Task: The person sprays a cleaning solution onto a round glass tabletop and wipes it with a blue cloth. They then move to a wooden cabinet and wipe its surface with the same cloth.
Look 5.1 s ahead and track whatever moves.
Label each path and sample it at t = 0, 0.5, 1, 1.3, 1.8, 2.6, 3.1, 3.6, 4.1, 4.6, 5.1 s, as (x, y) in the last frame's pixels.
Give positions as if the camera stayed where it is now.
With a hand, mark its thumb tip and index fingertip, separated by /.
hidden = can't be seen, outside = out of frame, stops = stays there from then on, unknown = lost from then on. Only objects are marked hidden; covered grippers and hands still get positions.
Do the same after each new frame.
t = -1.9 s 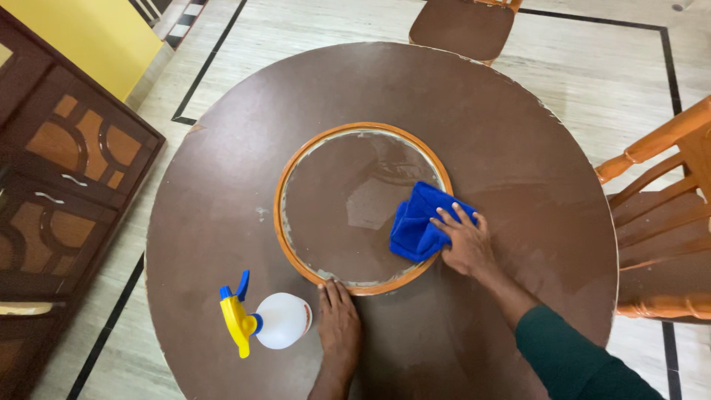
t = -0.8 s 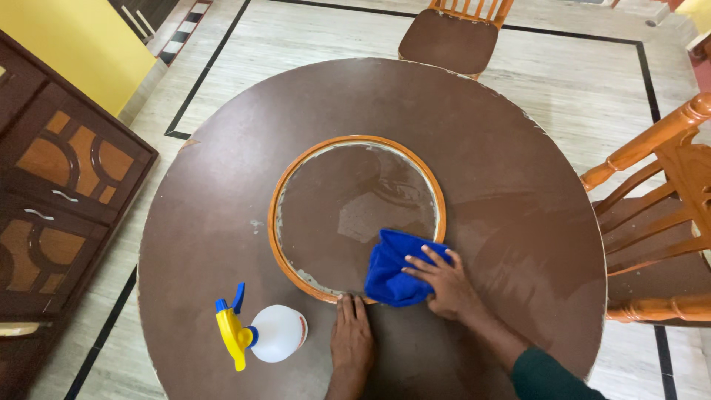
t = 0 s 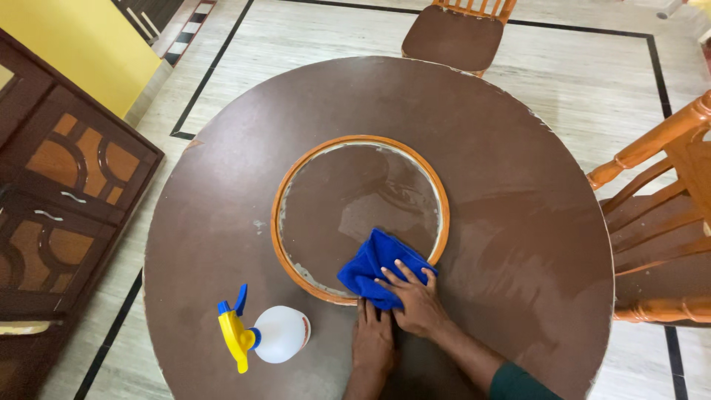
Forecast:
blue cloth: (383, 270) (421, 250) (408, 262) (389, 277) (398, 272) (386, 274) (402, 264) (411, 252) (397, 266) (425, 229) (395, 248)
left hand: (394, 348)/(384, 302) (369, 332)/(370, 295) (343, 313)/(333, 289) (384, 330)/(365, 296) (356, 322)/(354, 293) (373, 328)/(364, 297) (350, 319)/(352, 294) (349, 315)/(341, 289) (370, 323)/(366, 294) (350, 320)/(348, 294) (361, 328)/(361, 298)
right hand: (395, 309)/(378, 281) (450, 276)/(422, 246) (430, 298)/(406, 266) (405, 319)/(379, 287) (429, 306)/(395, 278) (407, 313)/(381, 283) (429, 295)/(402, 263) (428, 290)/(410, 254) (426, 298)/(395, 267) (441, 249)/(434, 220) (411, 284)/(392, 253)

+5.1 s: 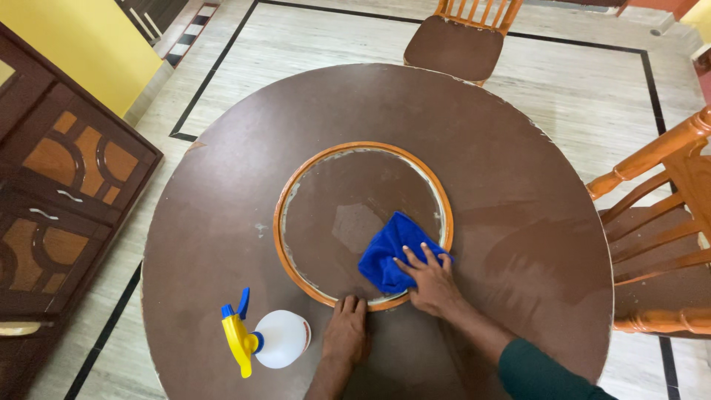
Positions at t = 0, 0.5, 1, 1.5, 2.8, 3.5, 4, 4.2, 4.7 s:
blue cloth: (398, 254) (374, 256) (399, 227) (352, 253) (358, 222) (334, 243) (361, 243) (379, 224) (398, 203)
left hand: (363, 334)/(362, 304) (358, 328)/(360, 300) (366, 332)/(365, 300) (364, 332)/(365, 300) (363, 332)/(362, 299) (358, 328)/(358, 300) (347, 328)/(346, 297) (344, 318)/(339, 293) (340, 308)/(332, 293)
right hand: (413, 290)/(395, 259) (401, 285)/(372, 262) (412, 250)/(401, 220) (377, 277)/(348, 262) (373, 225)/(368, 198) (352, 252)/(326, 241) (391, 251)/(361, 239) (401, 233)/(378, 215) (405, 213)/(402, 185)

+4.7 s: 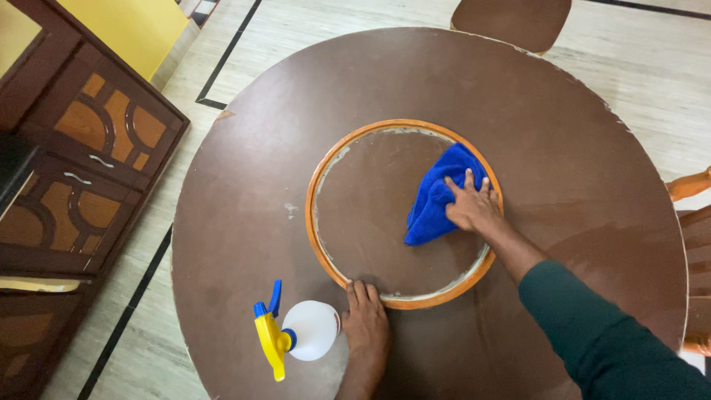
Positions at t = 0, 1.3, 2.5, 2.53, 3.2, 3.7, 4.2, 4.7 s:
blue cloth: (443, 194) (413, 259) (448, 293) (449, 295) (469, 349) (458, 323) (438, 290) (421, 305)
left hand: (374, 305)/(366, 288) (383, 335)/(379, 290) (380, 327)/(379, 289) (382, 326)/(379, 289) (443, 329)/(444, 302) (433, 312)/(430, 296) (408, 281)/(397, 264) (394, 284)/(385, 260)
right hand: (450, 207)/(448, 175) (423, 281)/(423, 252) (489, 297)/(449, 273) (494, 299)/(452, 273) (511, 318)/(464, 311) (487, 301)/(475, 273) (473, 269)/(455, 252) (450, 284)/(422, 281)

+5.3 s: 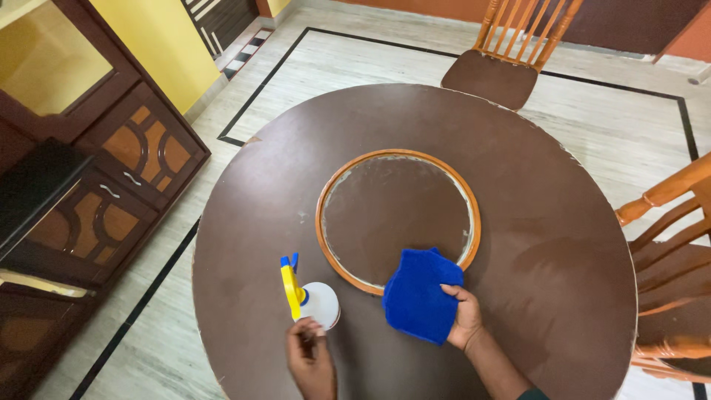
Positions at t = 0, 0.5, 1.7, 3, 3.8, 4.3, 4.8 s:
blue cloth: (422, 294) (482, 246) (422, 312) (510, 337) (555, 337) (569, 360) (562, 374)
spray bottle with yellow and blue trigger: (310, 301) (310, 301) (313, 305) (362, 359) (383, 372) outside outside
left hand: (320, 329)/(309, 318) (323, 303)/(269, 272) (318, 292)/(295, 259) (376, 351)/(363, 314) (396, 363)/(379, 336) outside/(385, 372) outside
right hand: (445, 286)/(423, 281) (496, 235)/(482, 228) (438, 303)/(420, 299) (559, 345)/(529, 317) (609, 340)/(570, 315) (624, 361)/(580, 337) (616, 372)/(570, 348)

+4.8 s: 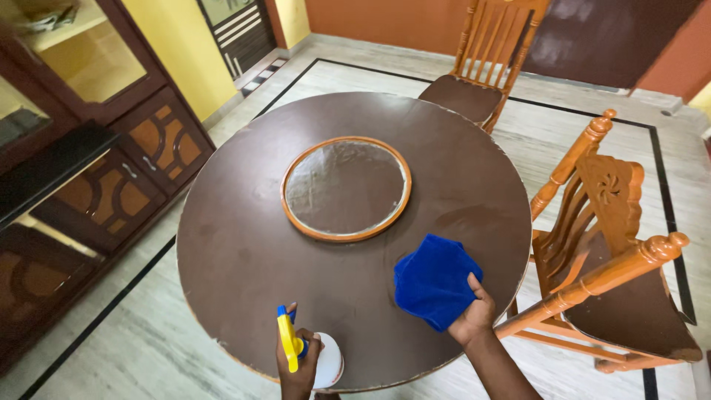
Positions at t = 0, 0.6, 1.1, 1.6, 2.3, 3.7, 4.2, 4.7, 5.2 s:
blue cloth: (437, 281) (400, 284) (355, 289) (318, 306) (248, 330) (56, 391) outside outside outside
spray bottle with yellow and blue trigger: (310, 353) outside outside outside outside outside outside outside outside
left hand: (318, 337)/(294, 308) (281, 396)/(252, 366) outside/(183, 390) outside outside outside outside outside outside
right hand: (471, 274)/(447, 265) (431, 269)/(407, 262) (385, 272)/(362, 264) (345, 287)/(323, 279) (270, 305)/(250, 303) (71, 354)/(53, 362) outside outside outside

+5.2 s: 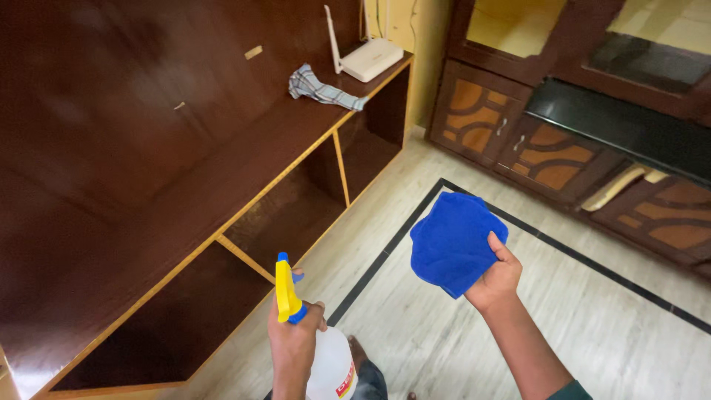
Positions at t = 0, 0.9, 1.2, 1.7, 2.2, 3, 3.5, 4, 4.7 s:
blue cloth: (457, 243) (389, 162) (371, 146) (366, 115) (385, 120) (370, 113) (346, 116) (326, 121) (332, 88)
spray bottle with yellow and blue trigger: (314, 340) (279, 254) (275, 250) (294, 224) (313, 206) (299, 240) (275, 267) (235, 310) (212, 342)
left hand: (320, 307)/(301, 275) (281, 229)/(272, 206) (279, 224)/(270, 202) (299, 206)/(285, 189) (323, 196)/(310, 185) (306, 224)/(285, 221) (277, 247)/(256, 246) (227, 290)/(203, 291) (200, 321)/(165, 318)
right hand: (491, 234)/(467, 219) (412, 147)/(394, 141) (391, 130)/(374, 125) (381, 97)/(366, 98) (399, 98)/(383, 102) (382, 93)/(368, 96) (357, 96)/(345, 99) (334, 102)/(322, 101) (337, 77)/(332, 76)

